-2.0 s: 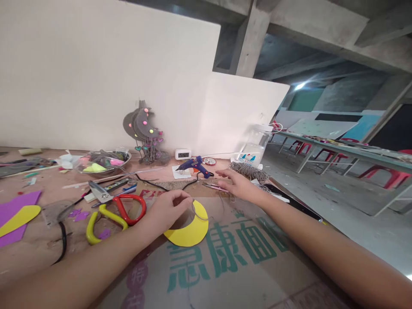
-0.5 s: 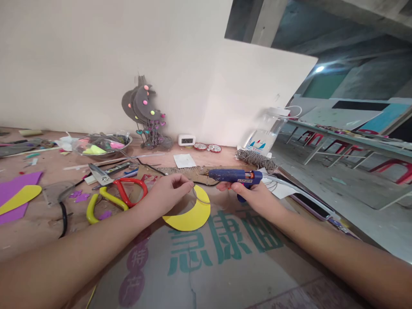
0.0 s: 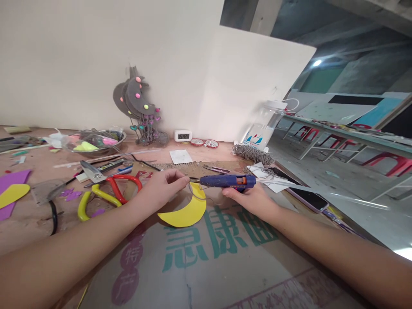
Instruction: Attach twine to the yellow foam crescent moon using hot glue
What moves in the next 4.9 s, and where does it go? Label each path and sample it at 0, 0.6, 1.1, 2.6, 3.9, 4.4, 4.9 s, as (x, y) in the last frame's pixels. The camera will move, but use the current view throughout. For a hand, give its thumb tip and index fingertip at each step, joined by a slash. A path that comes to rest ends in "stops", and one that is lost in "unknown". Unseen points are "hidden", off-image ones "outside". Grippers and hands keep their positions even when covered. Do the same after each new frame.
blue hot glue gun: (229, 182) (227, 183) (227, 183) (227, 181) (198, 144) stops
right hand: (222, 189)/(221, 189) (221, 190)/(222, 191) (220, 191)/(221, 191) (221, 188)/(220, 186) (197, 149)/(201, 149) (214, 152)/(215, 150) (208, 203)/(212, 190)

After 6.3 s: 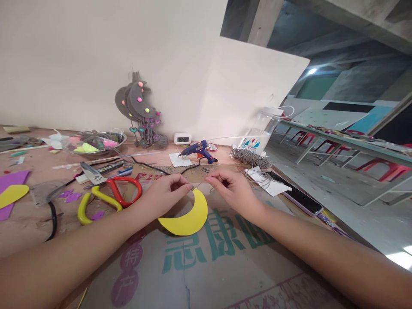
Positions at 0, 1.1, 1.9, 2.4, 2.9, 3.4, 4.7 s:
yellow foam crescent moon: (194, 221) (200, 230) (206, 235) (201, 227) (201, 227) (201, 227) (202, 233)
left hand: (192, 185)/(188, 192) (195, 191)/(192, 198) (197, 195)/(195, 203) (196, 190)/(193, 197) (196, 190)/(192, 197) (196, 189)/(192, 196) (196, 195)/(194, 202)
right hand: (208, 179)/(208, 184) (207, 181)/(206, 185) (207, 181)/(206, 185) (219, 174)/(208, 170) (235, 162)/(231, 158) (206, 191)/(195, 175) (202, 190)/(203, 192)

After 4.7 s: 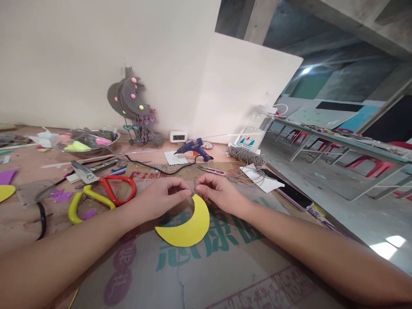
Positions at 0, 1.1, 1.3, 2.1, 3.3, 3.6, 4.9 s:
yellow foam crescent moon: (196, 230) (193, 212) (194, 211) (196, 217) stops
left hand: (191, 192)/(189, 199) (184, 179)/(188, 181) (188, 185)/(190, 178) (187, 186)/(188, 185) (184, 184)/(188, 185) (189, 187)/(190, 184) (184, 183)/(188, 184)

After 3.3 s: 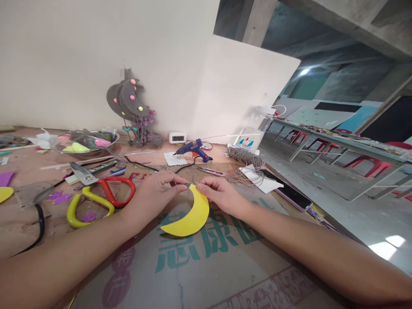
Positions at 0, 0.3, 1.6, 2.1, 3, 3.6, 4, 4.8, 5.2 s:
yellow foam crescent moon: (198, 217) (198, 217) (197, 217) (198, 215) (195, 210) (194, 209) (194, 222) (194, 224) (195, 225)
left hand: (183, 185)/(187, 186) (188, 188)/(189, 185) (183, 184)/(188, 184) (183, 183)/(186, 183) (183, 181)/(185, 180) (183, 179)/(185, 181) (187, 187)/(187, 193) stops
right hand: (196, 186)/(202, 196) (196, 186)/(201, 196) (196, 186)/(202, 196) (198, 185)/(203, 196) (196, 187)/(201, 196) (195, 186)/(201, 195) (203, 181)/(199, 170) (197, 185)/(196, 187) (197, 184)/(197, 187)

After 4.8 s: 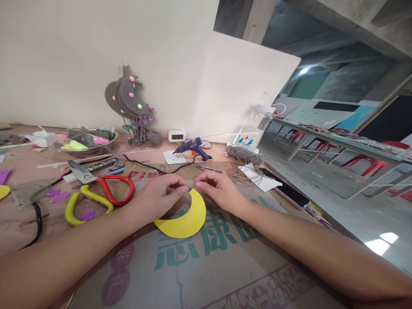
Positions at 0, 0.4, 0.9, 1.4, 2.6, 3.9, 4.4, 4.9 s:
yellow foam crescent moon: (193, 222) (194, 223) (194, 221) (191, 211) (192, 206) (192, 206) (192, 207) (190, 205)
short piece of twine: (192, 185) (192, 186) (191, 185) (186, 180) (184, 178) stops
left hand: (187, 188)/(188, 192) (187, 187)/(188, 193) (186, 186)/(188, 192) (182, 180)/(184, 185) (180, 177)/(182, 178) (179, 178)/(181, 178) (178, 178)/(180, 180) (178, 176)/(180, 176)
right hand: (196, 184)/(196, 186) (196, 182)/(196, 186) (195, 185)/(192, 188) (195, 185)/(201, 195) stops

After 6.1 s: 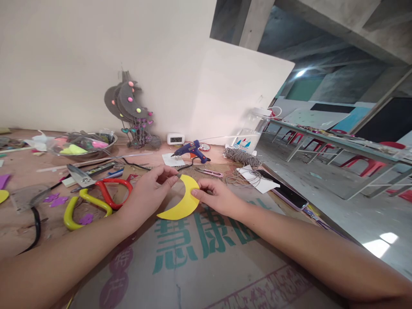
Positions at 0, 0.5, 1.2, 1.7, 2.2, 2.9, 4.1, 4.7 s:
yellow foam crescent moon: (188, 203) (189, 205) (191, 202) (190, 202) (190, 192) (190, 186) (197, 184) (199, 181)
right hand: (192, 192)/(198, 199) (194, 190)/(199, 199) (199, 179)/(195, 186) (200, 178)/(203, 192) (193, 188)/(198, 188) (203, 193)/(199, 191) (203, 171)/(203, 166) (201, 174)/(202, 178)

